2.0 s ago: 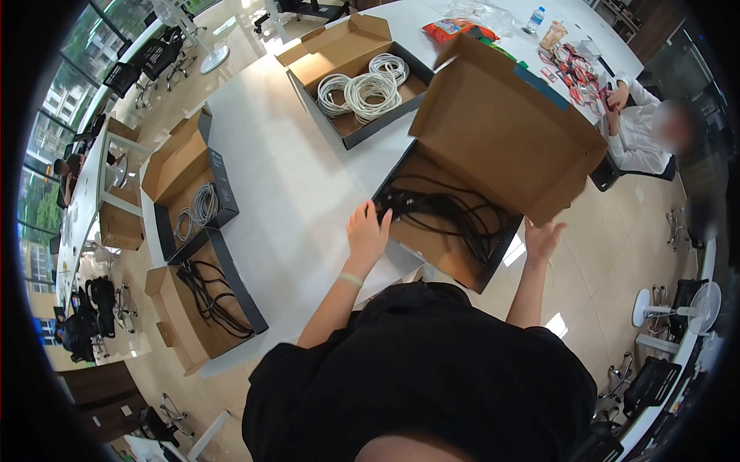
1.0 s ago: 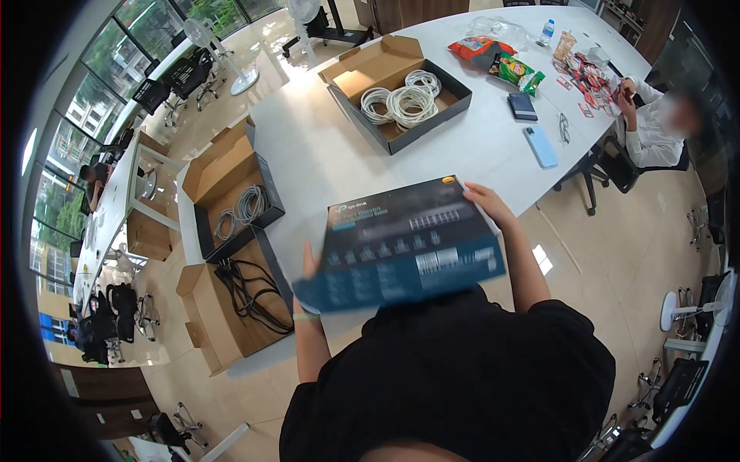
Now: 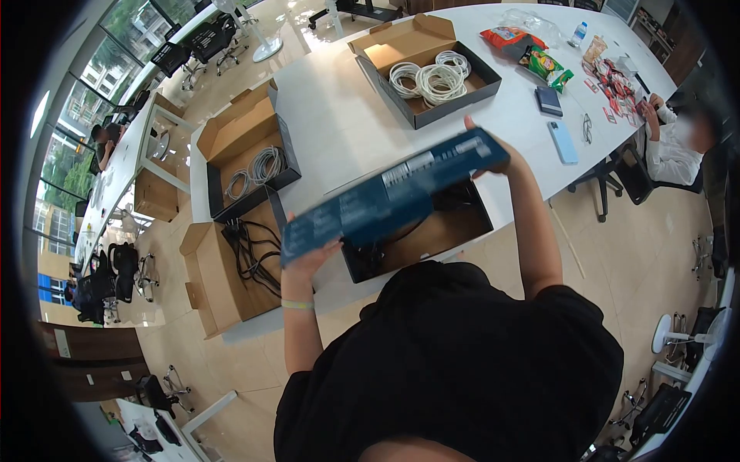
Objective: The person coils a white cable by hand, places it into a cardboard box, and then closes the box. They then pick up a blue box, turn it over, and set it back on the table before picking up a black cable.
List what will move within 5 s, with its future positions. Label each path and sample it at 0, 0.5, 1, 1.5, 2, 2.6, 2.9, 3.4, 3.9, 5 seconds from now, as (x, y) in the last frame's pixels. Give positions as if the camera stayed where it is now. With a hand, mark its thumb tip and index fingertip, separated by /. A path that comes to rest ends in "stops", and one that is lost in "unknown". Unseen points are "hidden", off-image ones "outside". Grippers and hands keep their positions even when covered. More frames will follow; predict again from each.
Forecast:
TP-Link cardboard box of black cables: (405, 214) (405, 221) (401, 222) (408, 231) (410, 234) (408, 231) (406, 231) (413, 228) (411, 193) (380, 149)
left hand: (298, 218)/(321, 216) (304, 226)/(328, 222) (311, 231)/(332, 235) (311, 276)/(335, 269) (338, 279)/(345, 281) (341, 282)/(353, 287) (337, 285)/(343, 287) (358, 288)/(353, 285) (320, 227)/(335, 218) (325, 166)/(313, 180)
right hand: (465, 120)/(453, 146) (468, 149)/(454, 165) (469, 166)/(458, 161) (466, 193)/(474, 201) (487, 227)/(478, 220) (480, 229)/(477, 224) (480, 233)/(477, 230) (485, 232)/(485, 226) (490, 166)/(494, 172) (421, 132)/(426, 99)

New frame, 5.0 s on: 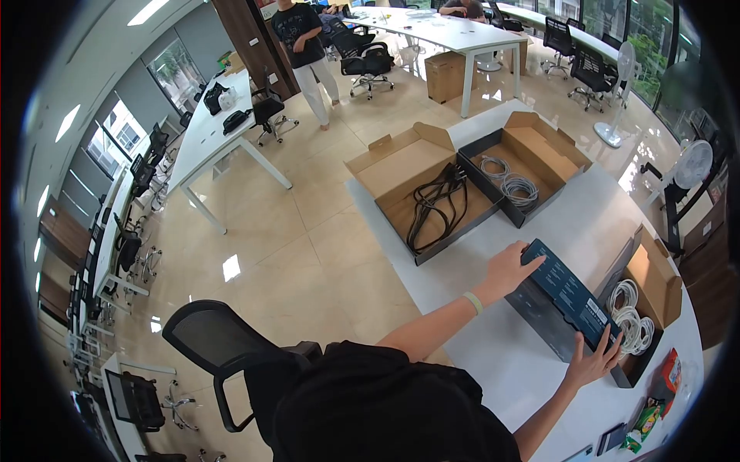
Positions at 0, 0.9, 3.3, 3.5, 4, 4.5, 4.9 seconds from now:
TP-Link cardboard box of black cables: (561, 300) (519, 327) stops
TP-Link cardboard box of white cables: (638, 312) (638, 312) (638, 312) (638, 312) (638, 312) (616, 362) (596, 341)
large coil of white cable: (630, 328) (630, 328) (630, 328) (630, 328) (630, 328) (630, 328) (599, 376)
left hand: (541, 259)/(526, 250) (477, 301)/(473, 293) (373, 280)/(383, 289) (433, 379)/(426, 378) (519, 443)/(517, 435) (624, 320)/(620, 306) (625, 295)/(616, 284)
right hand: (582, 334)/(611, 327) (514, 380)/(554, 397) outside (512, 450)/(512, 446) (599, 363)/(611, 348) (574, 405)/(582, 402) (604, 396)/(609, 397)

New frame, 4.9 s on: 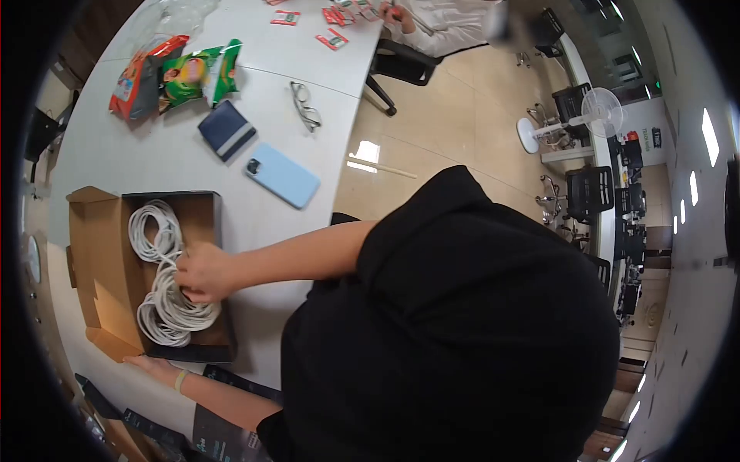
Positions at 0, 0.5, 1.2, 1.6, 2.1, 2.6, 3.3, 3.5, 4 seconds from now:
TP-Link cardboard box of white cables: (162, 275) (165, 276) (185, 268) (182, 276) (182, 265) (189, 273) (195, 272) (194, 270) (204, 310)
left hand: (124, 364)/(124, 359) (135, 371)/(133, 356) (151, 365)/(146, 347) (187, 398)/(174, 365) (207, 400)/(192, 374) (221, 362)/(237, 351) (234, 355)/(248, 343) (235, 351)/(232, 351) (236, 395)/(237, 387)
right hand: (195, 296)/(190, 284) (99, 176)/(112, 156) (136, 184)/(128, 189) (176, 146)/(169, 183) (198, 171)/(198, 187) (214, 184)/(230, 187) (223, 184)/(229, 185) (224, 182)/(226, 180) (221, 212)/(237, 216)

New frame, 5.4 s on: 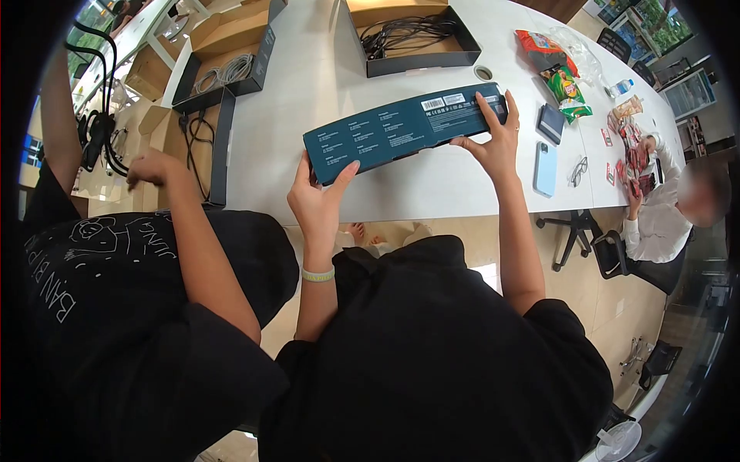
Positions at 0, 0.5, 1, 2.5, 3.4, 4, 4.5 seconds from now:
TP-Link cardboard box of white cables: (405, 132) (394, 131) (385, 131) (430, 141) stops
left hand: (355, 164)/(325, 146) (342, 159)/(310, 148) (325, 149)/(289, 137) (335, 231)/(317, 222) (177, 438)/(155, 449) (128, 433)/(128, 453) (113, 99)/(102, 115)
right hand: (452, 144)/(479, 98) (441, 134)/(467, 97) (427, 134)/(460, 93) (512, 148)/(514, 100) (289, 350)/(265, 365) (390, 74)/(385, 52) (413, 73)/(414, 57)

